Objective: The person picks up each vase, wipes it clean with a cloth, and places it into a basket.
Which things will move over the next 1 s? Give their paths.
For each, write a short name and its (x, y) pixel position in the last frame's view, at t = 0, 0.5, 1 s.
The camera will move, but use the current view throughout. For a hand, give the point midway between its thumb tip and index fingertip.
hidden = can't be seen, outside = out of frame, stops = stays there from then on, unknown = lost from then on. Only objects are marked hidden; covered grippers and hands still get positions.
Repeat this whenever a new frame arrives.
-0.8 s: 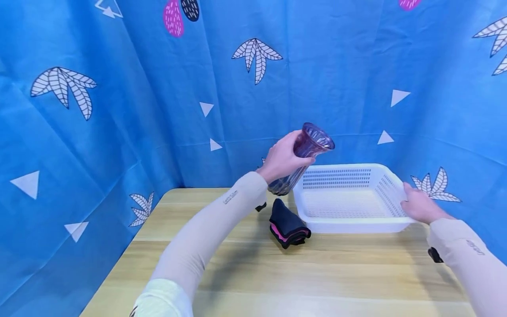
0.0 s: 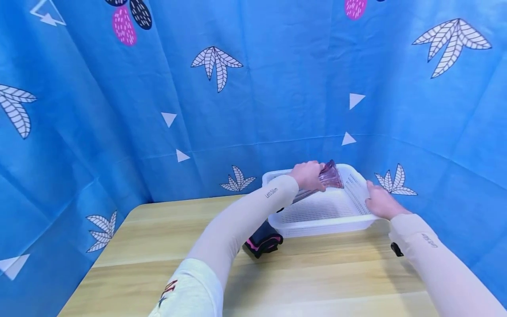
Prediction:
purple glass vase: (308, 185) (307, 197) hidden
left hand: (323, 179) (319, 204) unknown

